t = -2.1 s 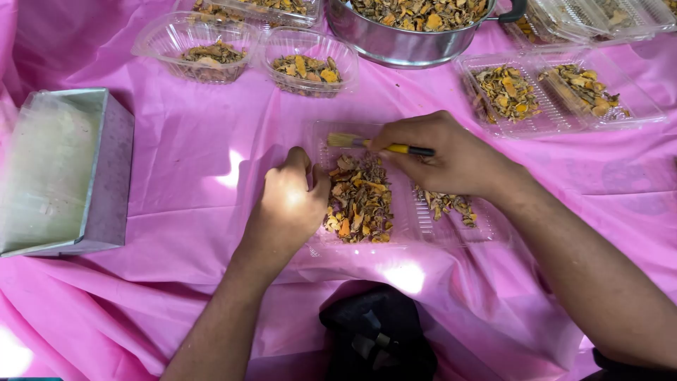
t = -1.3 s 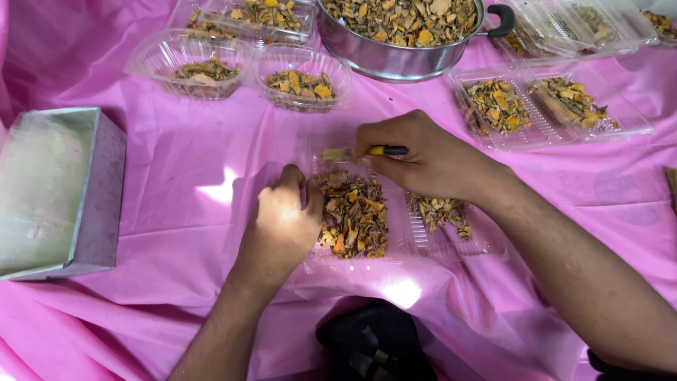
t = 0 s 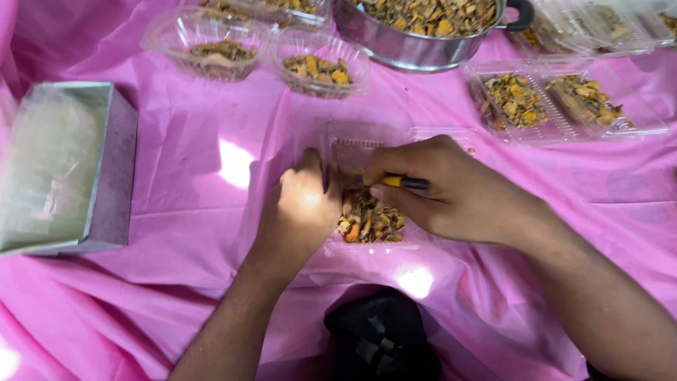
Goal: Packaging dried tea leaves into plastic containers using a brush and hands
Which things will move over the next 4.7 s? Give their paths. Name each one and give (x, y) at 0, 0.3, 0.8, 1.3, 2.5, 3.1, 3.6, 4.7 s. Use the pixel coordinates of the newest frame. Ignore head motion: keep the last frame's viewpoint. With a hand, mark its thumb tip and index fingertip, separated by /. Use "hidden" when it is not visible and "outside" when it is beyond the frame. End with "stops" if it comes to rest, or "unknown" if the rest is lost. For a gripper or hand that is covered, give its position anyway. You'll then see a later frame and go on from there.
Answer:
yellow-handled paintbrush: (387, 180) (377, 146) (393, 142) (393, 137) (416, 142) (416, 149) (406, 161) (418, 176)
left hand: (336, 165)/(326, 183) (313, 183)/(317, 191) (315, 184)/(318, 183) (326, 172)/(316, 180) (317, 188)/(320, 184) (320, 190)/(321, 185) (326, 171)/(317, 182) (329, 180)/(320, 186)
right hand: (375, 189)/(373, 198) (367, 160)/(364, 161) (386, 151)/(387, 154) (375, 143)/(390, 151) (393, 149)/(397, 159) (389, 151)/(394, 172) (386, 173)/(383, 175) (402, 190)/(397, 188)

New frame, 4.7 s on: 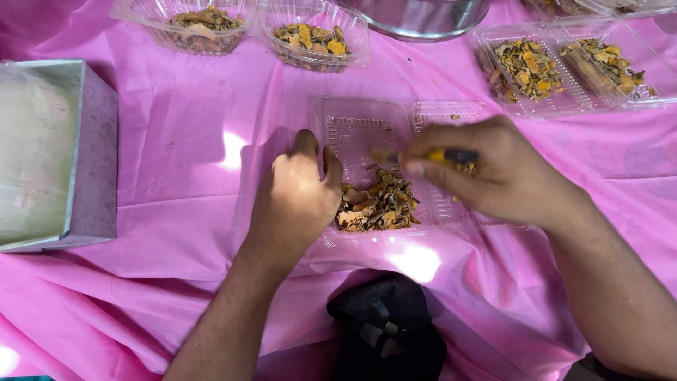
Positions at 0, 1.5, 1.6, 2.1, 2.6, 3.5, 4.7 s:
yellow-handled paintbrush: (425, 156) (395, 147) (407, 139) (437, 142) (458, 158) (485, 193) (489, 192)
orange dried slice: hidden (370, 194) (378, 185) (397, 176) (386, 176) (367, 157) (353, 155)
left hand: (327, 161)/(318, 168) (326, 155)/(313, 167) (321, 152)/(322, 166) (383, 181)/(386, 183) (373, 180)/(382, 186) (354, 164)/(363, 162) (337, 155)/(350, 161)
right hand: (408, 171)/(402, 170) (381, 193)/(373, 190) (388, 180)/(383, 177) (411, 168)/(409, 167) (435, 158)/(423, 150) (489, 190)/(470, 181) (494, 195)/(476, 173)

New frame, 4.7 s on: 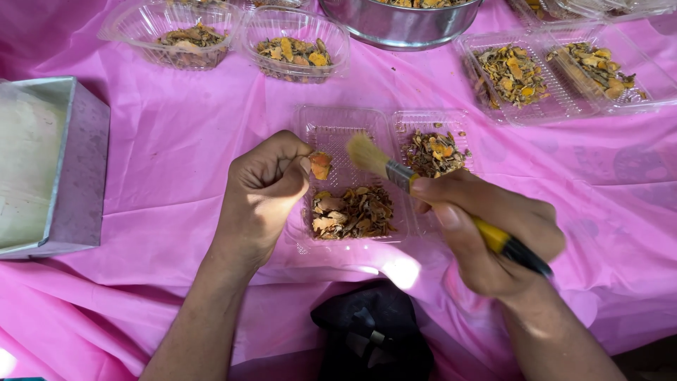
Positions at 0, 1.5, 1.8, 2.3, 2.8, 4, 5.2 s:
yellow-handled paintbrush: (442, 201) (382, 159) (386, 166) (426, 191) (397, 212) (393, 227) (419, 208)
orange dried slice: (319, 165) (349, 190) (354, 176) (337, 165) (326, 156) (314, 145) (318, 149)
left hand: (305, 166)/(315, 171) (340, 188)/(346, 193) (342, 190)/(348, 199) (324, 177)/(318, 194) (316, 181)/(315, 183) (303, 159)/(308, 168) (309, 161)/(310, 174)
right hand: (445, 205)/(431, 182) (358, 182)/(354, 178) (370, 198)/(362, 182) (428, 208)/(416, 194) (408, 227)/(386, 204) (399, 232)/(374, 204) (443, 218)/(422, 183)

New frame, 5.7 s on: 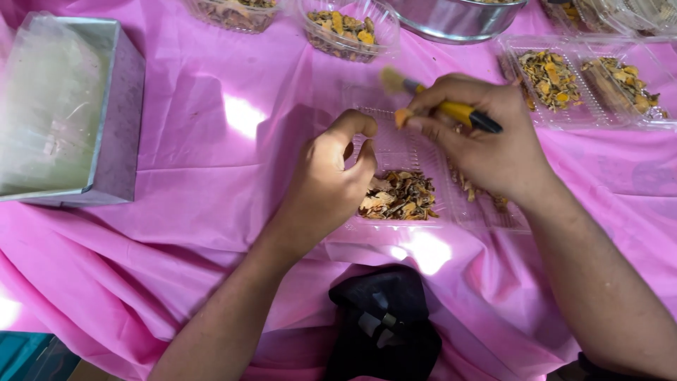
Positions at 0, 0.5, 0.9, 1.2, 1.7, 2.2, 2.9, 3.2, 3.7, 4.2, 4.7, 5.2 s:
yellow-handled paintbrush: (442, 103) (398, 76) (437, 128) (411, 136) (452, 138) (477, 132) (505, 183) (513, 180) (467, 198) (457, 199) (475, 188) (496, 169)
orange dried slice: (403, 117) (366, 110) (365, 116) stops
pale yellow dried slice: hidden hidden hidden hidden (401, 183) (424, 172) (395, 139) (390, 132) (391, 121) (390, 125) stops
left hand: (371, 149)/(375, 143) (359, 156)/(364, 131) (357, 152)/(363, 120) (353, 154)/(367, 118) (365, 154)/(371, 157) (411, 175)/(409, 182) (383, 137)/(389, 147) (380, 130)/(380, 143) (377, 120)/(384, 130) (379, 125)/(379, 139) (372, 127)/(379, 137) (383, 126)/(383, 130)
right hand: (402, 126)/(409, 111) (386, 109)/(371, 96) (421, 177)/(390, 165) (379, 198)/(380, 194) (408, 180)/(406, 175) (430, 163)/(436, 159) (503, 184)/(483, 167) (521, 175)/(499, 160) (474, 208)/(450, 189) (457, 213)/(442, 203) (484, 212)/(465, 185) (499, 167)/(483, 150)

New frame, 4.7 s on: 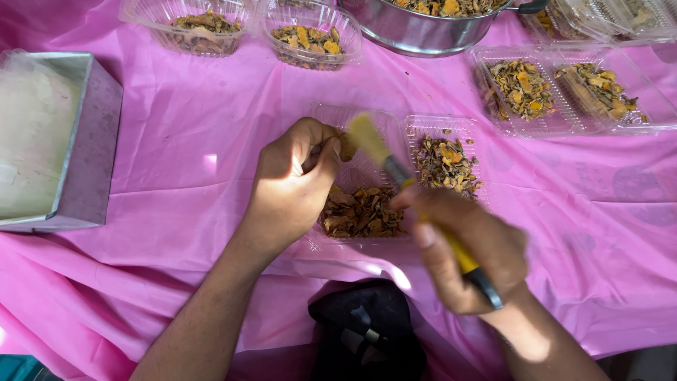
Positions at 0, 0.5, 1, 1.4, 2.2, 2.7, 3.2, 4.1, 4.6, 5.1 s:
yellow-handled paintbrush: (419, 205) (441, 185) (387, 152) (406, 166) (448, 218) (413, 213) (397, 222) (386, 211) (388, 138) (398, 159)
pale yellow dried slice: (346, 146) (346, 147) (359, 159) (377, 173) (349, 159) (347, 153) hidden hidden (351, 157) (372, 173)
left hand: (331, 146)/(337, 155) (340, 144)/(341, 148) (346, 158)/(348, 172) (361, 177)/(368, 179) (333, 180)/(336, 171) (334, 168)/(333, 172) (324, 170)/(325, 171) (323, 165)/(322, 168) (335, 175)/(328, 177) (357, 178)/(353, 193)
right hand: (427, 230)/(411, 202) (443, 184)/(429, 167) (375, 180)/(368, 155) (390, 174)/(379, 160) (442, 214)/(427, 194) (411, 224)/(400, 195) (400, 238)/(392, 205) (386, 222)/(373, 198) (379, 176)/(366, 145) (376, 172)/(369, 165)

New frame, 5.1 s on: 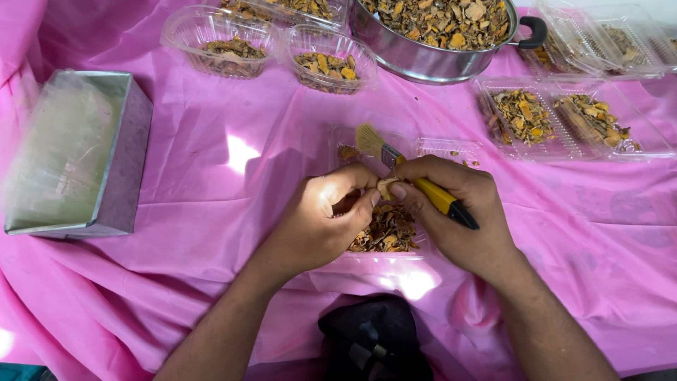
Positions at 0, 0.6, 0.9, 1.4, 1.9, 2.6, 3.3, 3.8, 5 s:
yellow-handled paintbrush: (416, 177) (461, 232) (467, 242) (464, 240) (431, 162) (390, 128) (389, 180) (437, 169) (441, 235)
pale yellow dried slice: (387, 188) (366, 177) (366, 180) (366, 182) (371, 182) (364, 153) stops
round tan dried slice: hidden hidden hidden hidden hidden hidden hidden (400, 185) (363, 186)
left hand: (377, 193)/(373, 206) (357, 186)/(352, 194) (356, 190)/(347, 197) (355, 198)/(347, 199) (358, 197)/(360, 198) (342, 185)/(353, 156) (341, 182)/(355, 157) (379, 198)/(386, 200) (356, 186)/(369, 179)
right hand: (395, 188)/(389, 181) (472, 240)/(459, 206) (477, 251)/(467, 222) (456, 238)/(440, 225) (409, 178)/(394, 162) (394, 158)/(360, 134) (369, 198)/(367, 207) (411, 180)/(406, 180) (439, 240)/(421, 215)

